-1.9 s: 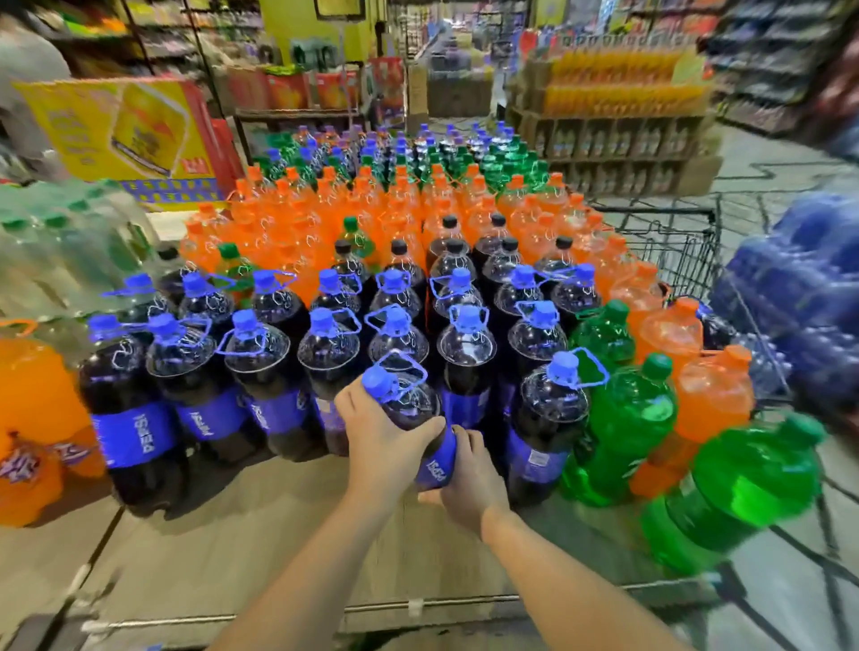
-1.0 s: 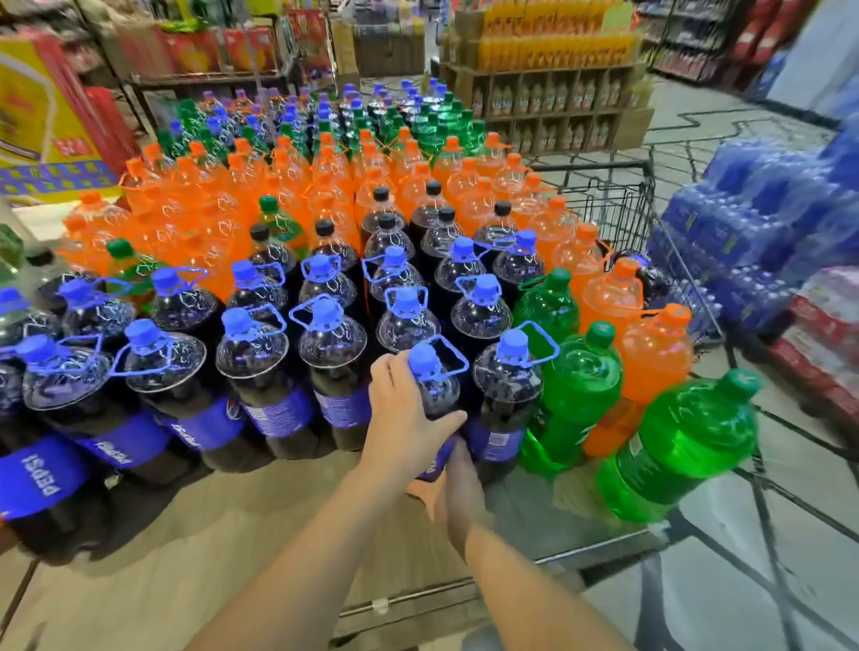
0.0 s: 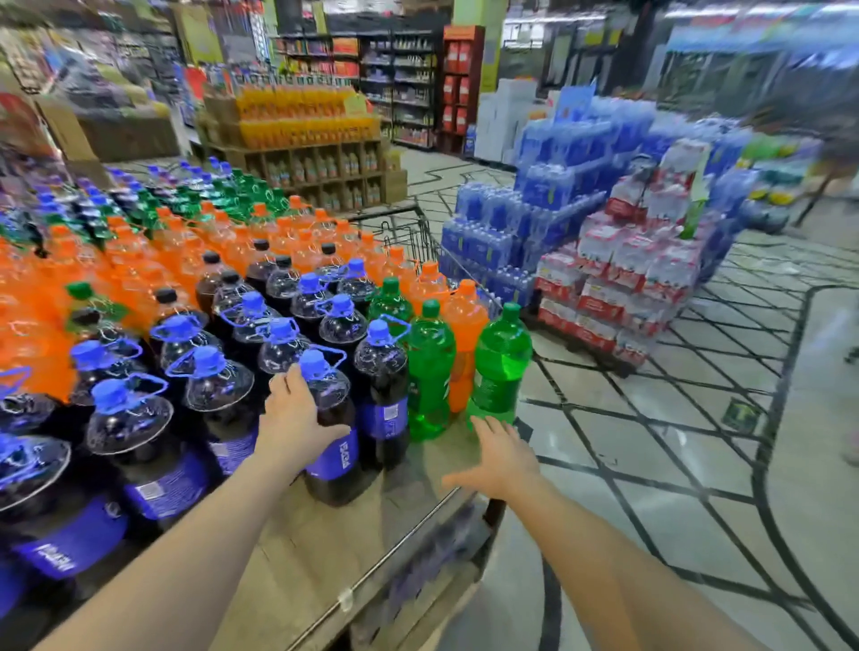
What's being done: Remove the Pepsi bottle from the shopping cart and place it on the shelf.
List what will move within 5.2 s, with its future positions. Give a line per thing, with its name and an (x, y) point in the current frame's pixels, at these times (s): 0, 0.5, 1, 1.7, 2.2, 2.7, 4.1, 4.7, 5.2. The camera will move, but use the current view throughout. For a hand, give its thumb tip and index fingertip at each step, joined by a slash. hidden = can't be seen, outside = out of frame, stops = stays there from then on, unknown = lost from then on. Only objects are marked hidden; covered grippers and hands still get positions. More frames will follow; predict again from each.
left hand: (352, 428)/(288, 367) (407, 461)/(377, 386) (606, 384)/(557, 323) (599, 304)/(567, 274) (560, 263)/(528, 246) (522, 246)/(496, 234) (421, 265)/(408, 260) (422, 275)/(408, 277) (427, 269)/(412, 287)
right hand: (441, 477)/(475, 411) (518, 456)/(538, 386) (654, 410)/(658, 352) (644, 324)/(648, 290) (589, 279)/(593, 259) (544, 256)/(540, 243) (439, 274)/(451, 273) (437, 289)/(451, 278) (441, 288)/(444, 283)

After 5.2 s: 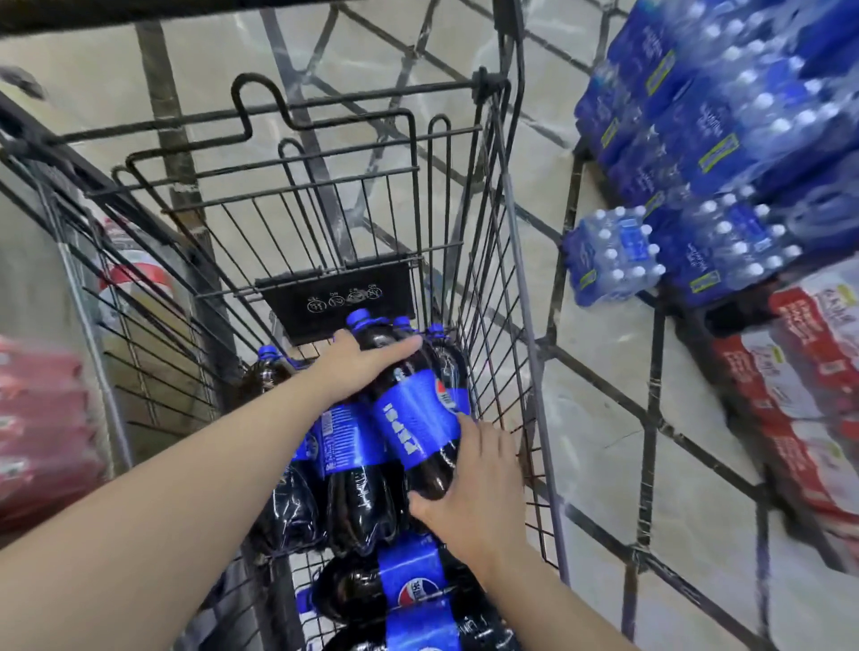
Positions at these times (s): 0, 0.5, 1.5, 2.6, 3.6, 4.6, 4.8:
large Pepsi bottle with blue cap: (408, 403) (400, 414) (344, 575) hidden hidden hidden hidden
left hand: (419, 343)/(366, 352) (401, 345)/(364, 360) (266, 587)/(235, 556) unknown
right hand: (410, 496)/(457, 426) (405, 491)/(454, 398) outside/(428, 572) unknown

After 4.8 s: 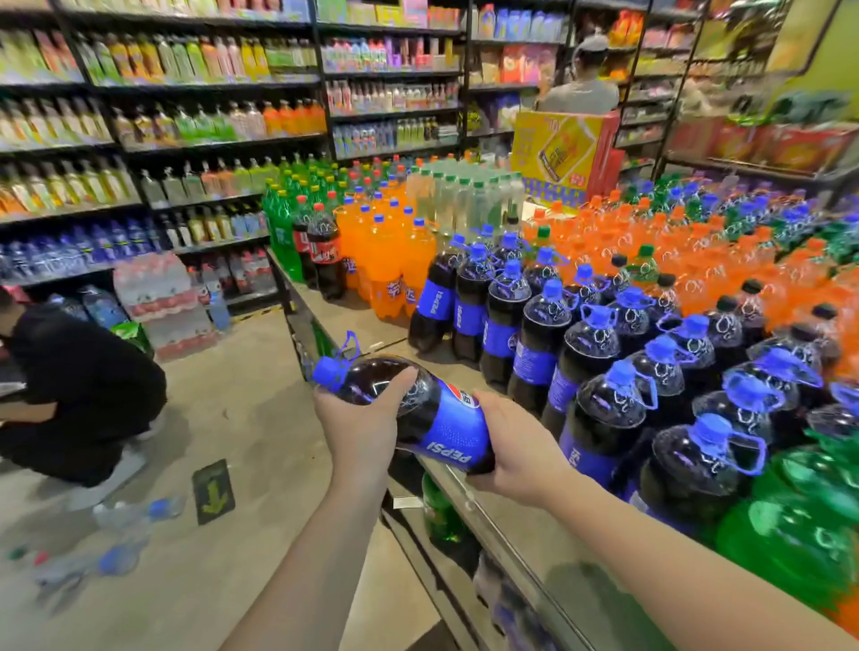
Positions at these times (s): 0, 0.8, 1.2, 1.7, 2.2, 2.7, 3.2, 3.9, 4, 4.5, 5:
large Pepsi bottle with blue cap: (420, 412) (490, 361) (508, 377) (533, 386) (547, 400) (531, 389) (533, 391) (533, 391) (533, 391) hidden hidden
left hand: (415, 368)/(352, 366) (502, 339)/(472, 312) (514, 359)/(499, 324) (543, 371)/(539, 330) (554, 391)/(563, 350) (552, 396)/(565, 352) (543, 392)/(587, 331) outside/(759, 600) outside outside outside
right hand: (463, 479)/(465, 402) (484, 410)/(525, 378) (487, 424)/(536, 402) (498, 428)/(554, 420) (505, 422)/(560, 435) (508, 432)/(548, 445) (518, 483)/(605, 528) outside outside unknown

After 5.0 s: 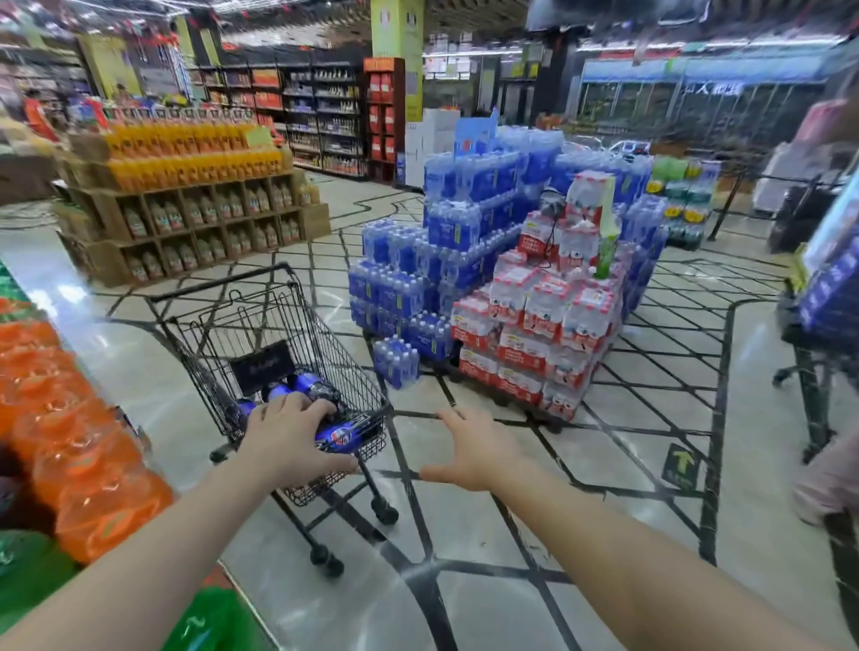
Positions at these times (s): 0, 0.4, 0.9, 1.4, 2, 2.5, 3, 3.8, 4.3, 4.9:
large Pepsi bottle with blue cap: (344, 435) (344, 435) (344, 435) (344, 435) (344, 435) (335, 440) (335, 447) (312, 399) (312, 339) (343, 274)
left hand: (364, 457)/(338, 402) (349, 405)/(321, 373) (355, 386)/(320, 373) (326, 390)/(297, 392) (313, 420)/(293, 431) (309, 440)/(289, 470) (299, 441)/(302, 478) (289, 382)/(270, 408) (293, 315)/(264, 341) (323, 246)/(289, 267)
right hand: (417, 468)/(439, 405) (401, 408)/(409, 364) (392, 372)/(385, 346) (360, 383)/(354, 366) (345, 416)/(338, 405) (357, 432)/(340, 424) (361, 440)/(345, 431) (341, 409)/(335, 389) (340, 363)/(344, 332) (369, 297)/(374, 272)

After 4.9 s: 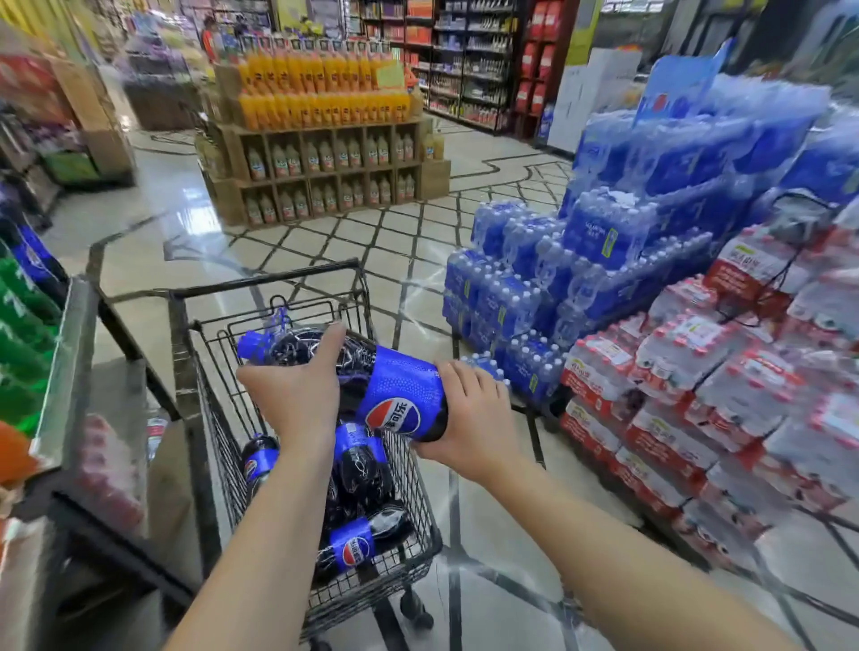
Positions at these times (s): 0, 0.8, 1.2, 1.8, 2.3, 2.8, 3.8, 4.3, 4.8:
large Pepsi bottle with blue cap: (369, 383) outside hidden hidden hidden hidden hidden hidden hidden
left hand: (336, 324)/(272, 348) outside unknown
right hand: (409, 443)/(439, 371) outside/(377, 576) unknown

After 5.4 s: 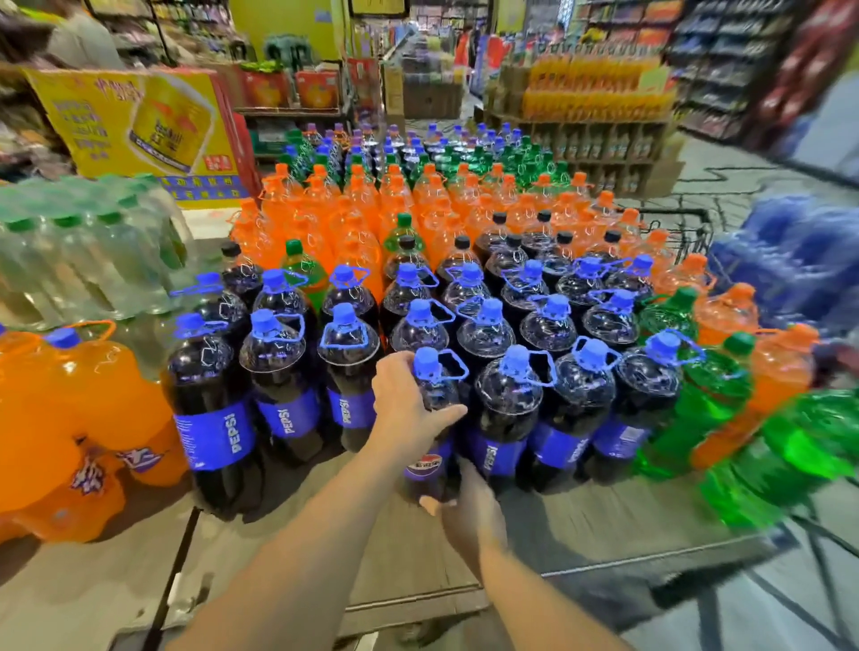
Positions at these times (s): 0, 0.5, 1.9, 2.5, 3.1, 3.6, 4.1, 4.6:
left hand: (464, 407)/(415, 361) (465, 408)/(420, 333) outside outside outside/(816, 272) (813, 283)/(768, 267) (724, 276)/(694, 267) (686, 309)/(664, 305)
right hand: (421, 497)/(451, 456) (488, 511)/(527, 452) outside outside outside (837, 293)/(826, 274) (741, 286)/(744, 280) (691, 321)/(697, 334)

